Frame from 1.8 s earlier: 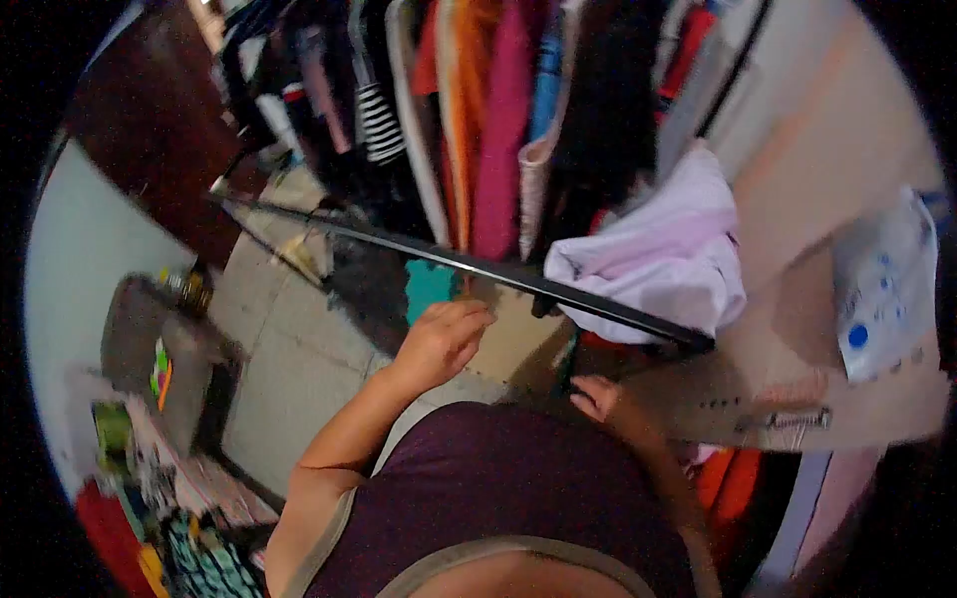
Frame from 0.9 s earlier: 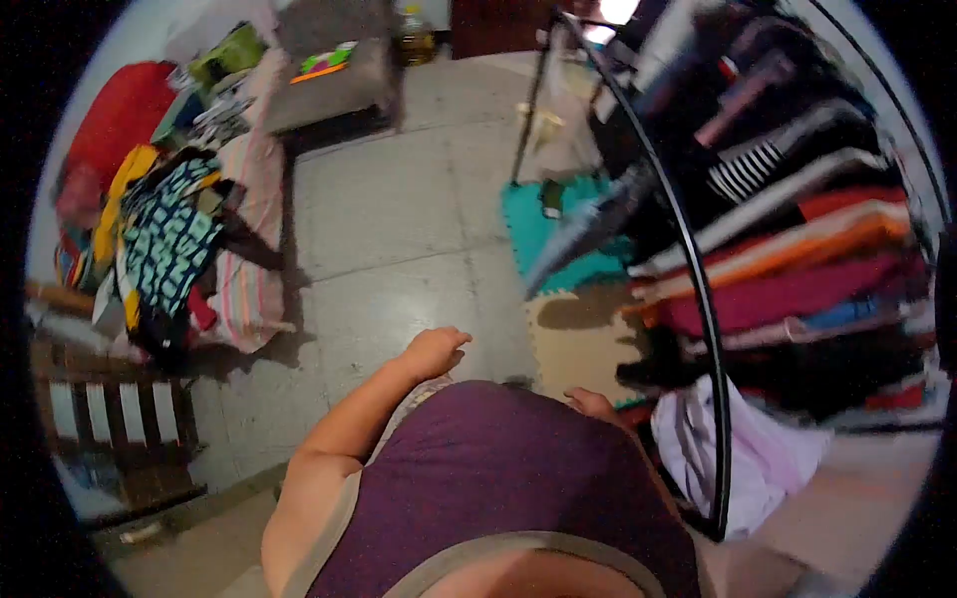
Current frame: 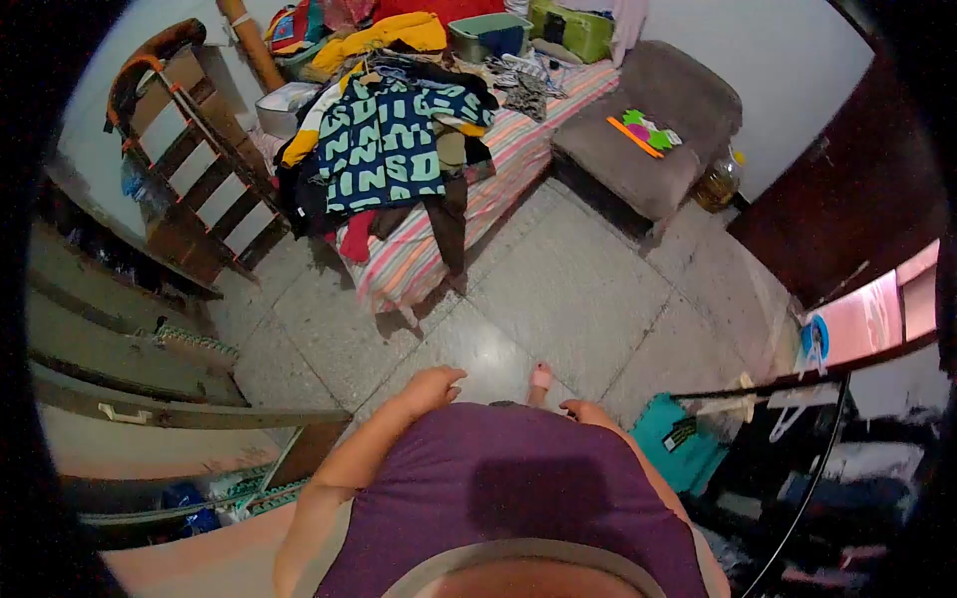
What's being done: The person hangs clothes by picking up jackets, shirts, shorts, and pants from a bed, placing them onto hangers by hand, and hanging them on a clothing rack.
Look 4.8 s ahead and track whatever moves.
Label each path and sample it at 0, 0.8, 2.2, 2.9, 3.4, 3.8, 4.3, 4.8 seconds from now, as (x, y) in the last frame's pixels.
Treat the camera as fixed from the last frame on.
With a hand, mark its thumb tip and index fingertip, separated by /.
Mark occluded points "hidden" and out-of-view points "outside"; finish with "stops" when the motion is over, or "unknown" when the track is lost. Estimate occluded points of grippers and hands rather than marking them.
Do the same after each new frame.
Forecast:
navy and mint letter-print shirt on wooden hanger: (386, 147) (386, 147) (382, 112) (385, 89) (379, 90) (384, 89) (384, 90) (379, 71)
left hand: (454, 393)/(462, 376) (495, 266)/(495, 253) (423, 148)/(413, 146) (429, 112)/(418, 113) (425, 107)/(414, 107) (422, 112)/(411, 113) (424, 109)/(413, 110) (395, 95)/(380, 94)
right hand: (561, 418)/(562, 406) (595, 253)/(590, 247) (423, 103)/(416, 104) (421, 53)/(425, 49) (421, 96)/(411, 96) (421, 57)/(420, 49) (397, 83)/(396, 85) (406, 76)/(396, 78)

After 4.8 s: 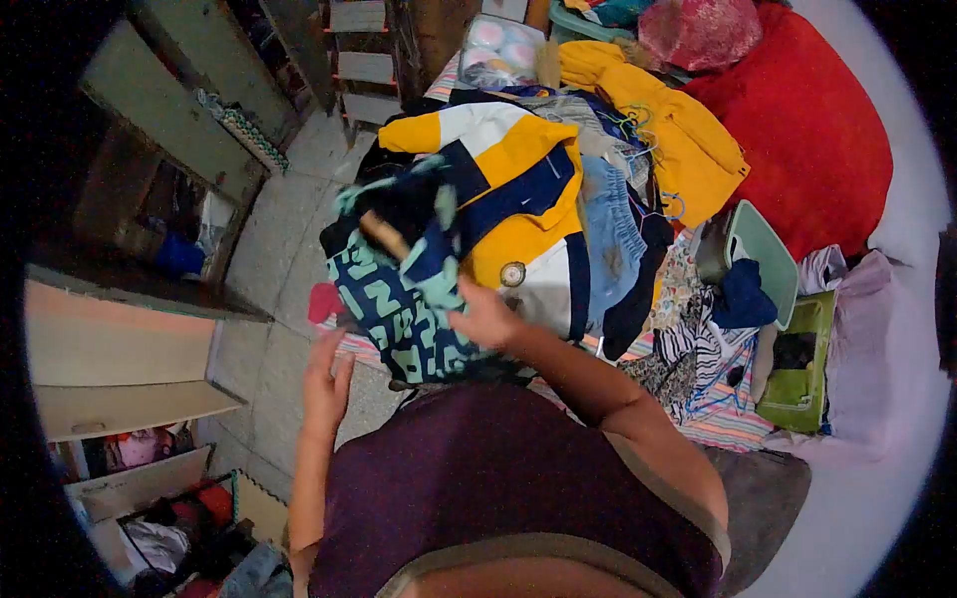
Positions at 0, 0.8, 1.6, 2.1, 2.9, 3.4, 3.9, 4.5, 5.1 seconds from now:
navy and mint letter-print shirt on wooden hanger: (401, 277) (295, 406) (276, 507) (252, 491) (196, 510) (210, 543) (219, 535) (218, 546) (218, 546)
left hand: (349, 357)/(339, 332) (249, 489)/(232, 470) (231, 564)/(234, 559) (219, 543)/(209, 544) (218, 562)/(213, 564) (223, 594)/(220, 595) (216, 579)/(213, 577) (199, 508)/(195, 499) (284, 455)/(285, 439)
right hand: (447, 314)/(449, 287) (337, 474)/(326, 458) (288, 520)/(284, 513) (224, 505)/(225, 499) (161, 529)/(161, 522) (176, 570)/(174, 564) (186, 552)/(182, 550) (316, 428)/(317, 420) (459, 436)/(461, 443)

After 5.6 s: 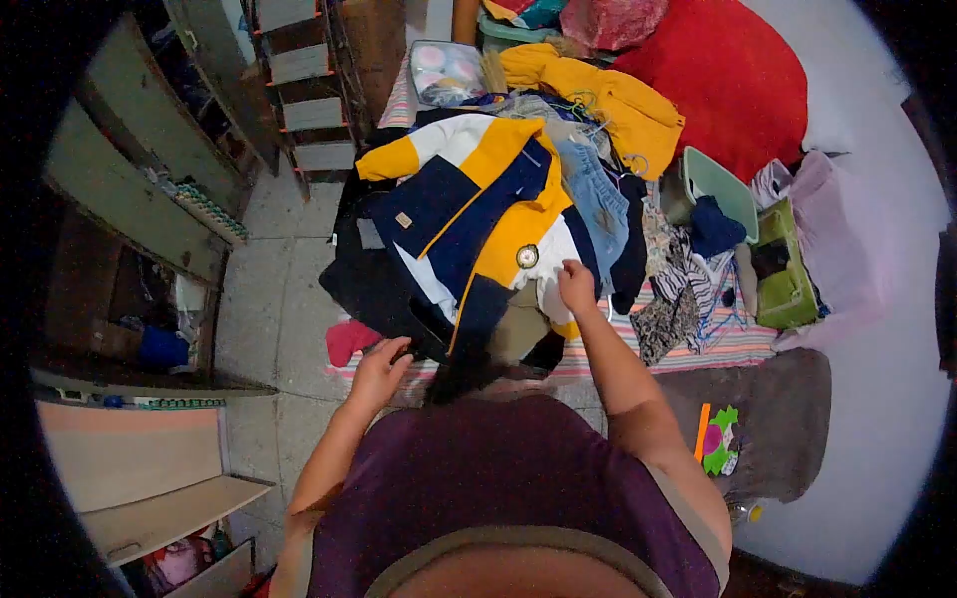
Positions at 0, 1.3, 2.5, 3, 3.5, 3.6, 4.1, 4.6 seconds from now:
yellow, navy and white jacket: (486, 217) (473, 223) (437, 272) (470, 308) (454, 297) (435, 299) (355, 365) (359, 411)
thin blue wire hanger: hidden hidden hidden (401, 254) (454, 257) (460, 269) (330, 382) (351, 431)
left hand: (409, 359)/(407, 343) (474, 445)/(457, 435) (412, 403)/(391, 386) (426, 320)/(407, 281) (427, 297)/(401, 293) (402, 308)/(375, 305) (304, 460)/(292, 450) (335, 519)/(323, 500)
right hand: (562, 270)/(564, 264) (531, 197)/(534, 194) (532, 287)/(520, 278) (574, 299)/(559, 291) (564, 241)/(548, 229) (560, 247)/(540, 232) (521, 238)/(509, 228) (454, 297)/(444, 281)

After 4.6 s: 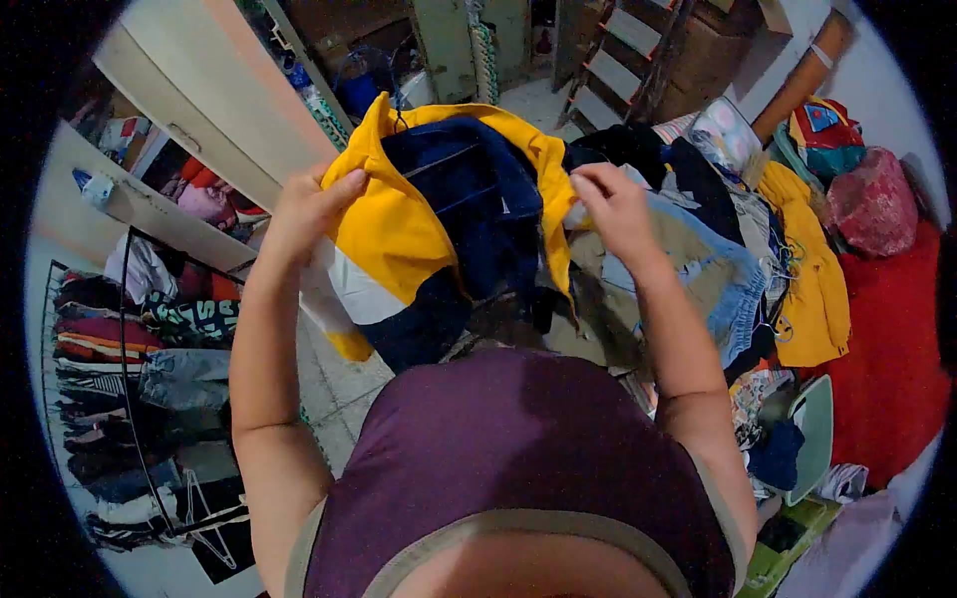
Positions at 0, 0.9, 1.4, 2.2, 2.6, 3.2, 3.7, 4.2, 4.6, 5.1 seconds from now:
yellow, navy and white jacket: (441, 224) (428, 214) (555, 266) (588, 349) (579, 396) (623, 381) (706, 386) (717, 383) (703, 379) (686, 375)
thin blue wire hanger: (437, 161) (374, 158) (515, 230) (625, 365) (641, 366) (651, 411) (835, 398) hidden hidden hidden
left hand: (364, 174)/(369, 175) (316, 203)/(319, 196) (431, 243)/(428, 223) (539, 327)/(554, 301) (550, 427)/(609, 379) (606, 304)/(622, 302) (710, 281)/(715, 278) (717, 321)/(718, 307) (707, 327)/(704, 308) (688, 320)/(686, 303)
right hand: (576, 184)/(580, 176) (457, 212)/(466, 183) (595, 250)/(609, 245) (616, 384)/(639, 374) (581, 397)/(600, 381) (643, 431)/(643, 423) (799, 451)/(790, 447) (791, 390)/(786, 387) (733, 418)/(731, 421) (732, 477)/(726, 477)

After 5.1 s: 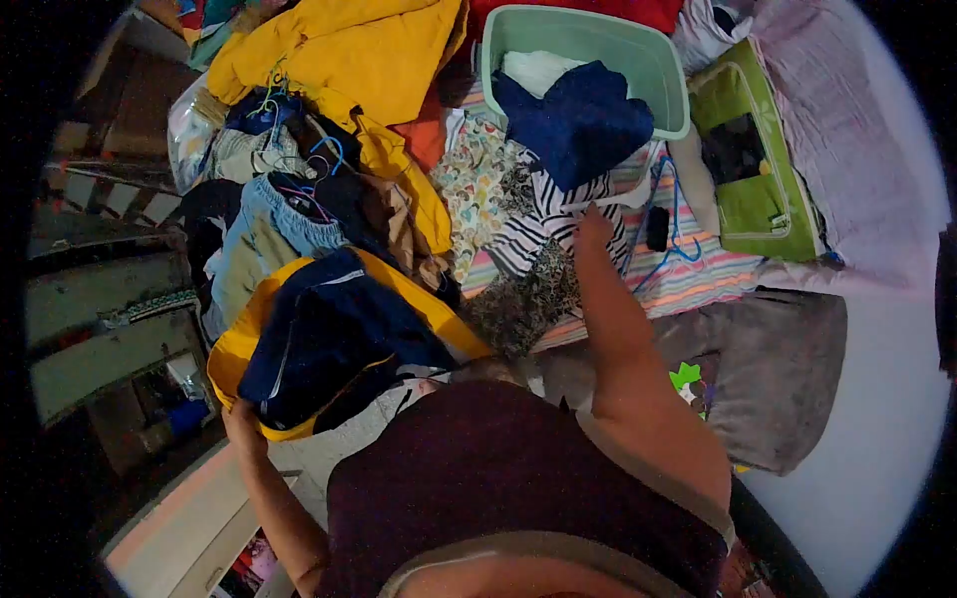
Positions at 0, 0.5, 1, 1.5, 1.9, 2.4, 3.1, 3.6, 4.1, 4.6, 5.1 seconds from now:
yellow, navy and white jacket: (336, 344) (330, 336) (327, 357) (312, 400) (318, 409) (307, 431) (239, 524) (260, 568) (264, 580) outside (270, 593)
white plastic hanger: (628, 194) (647, 183) (632, 185) (488, 243) (500, 280) (359, 291) (314, 468) (264, 522) (257, 551) (274, 572) (284, 560)
left hand: (246, 399)/(241, 379) (245, 383)/(244, 364) (253, 379)/(251, 359) (242, 432)/(237, 413) (255, 449)/(251, 431) (251, 457)/(246, 441) (193, 520)/(185, 509) (225, 566)/(210, 563) (214, 575)/(203, 572) (217, 589)/(206, 589) (224, 583)/(213, 581)
right hand: (586, 206)/(584, 210) (633, 195)/(630, 191) (603, 281)/(591, 261) (528, 346)/(502, 336) (511, 327)/(488, 314) (447, 401)/(434, 372) (336, 478)/(318, 451) (280, 519)/(273, 507) (269, 545)/(262, 532) (283, 562)/(256, 546) (291, 556)/(270, 537)

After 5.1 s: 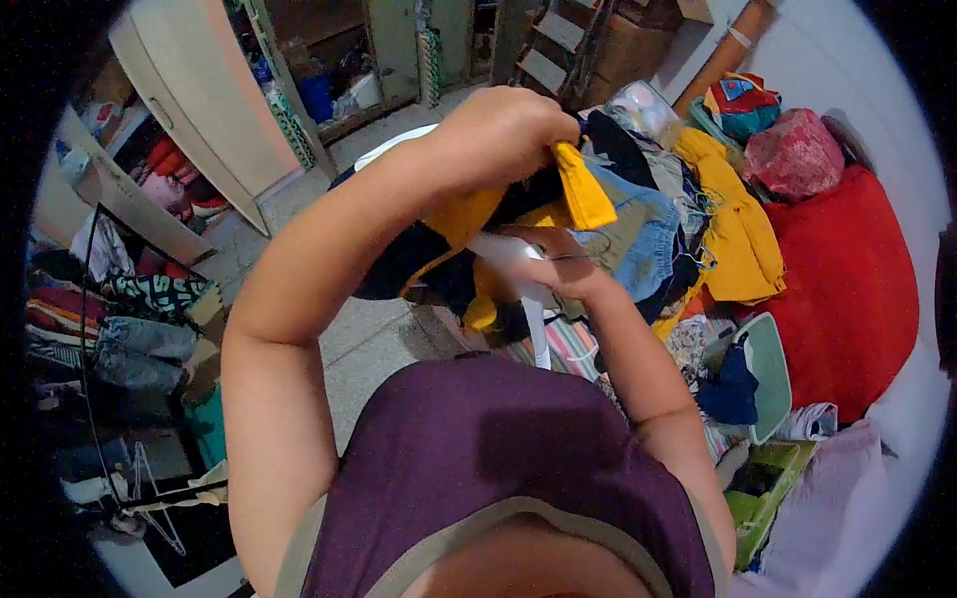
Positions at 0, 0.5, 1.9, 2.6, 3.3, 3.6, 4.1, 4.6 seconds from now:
yellow, navy and white jacket: (478, 224) (508, 264) (521, 243) (487, 251) (525, 253) (530, 275) (559, 257) (556, 172)
white plastic hanger: (523, 262) (615, 245) (638, 253) (609, 290) (615, 289) (645, 296) (674, 219) (732, 107)
left hand: (541, 152)/(566, 140) (467, 169)/(479, 158) (492, 141)/(497, 138) (480, 131)/(483, 122) (476, 212)/(487, 200) (483, 286)/(509, 234) (554, 229)/(571, 188) (560, 110)/(557, 91)
right hand: (511, 270)/(504, 237) (641, 259)/(612, 229) (659, 270)/(645, 248) (627, 318)/(606, 284) (616, 306)/(612, 264) (636, 312)/(626, 268) (693, 232)/(691, 204) (585, 251)/(582, 231)

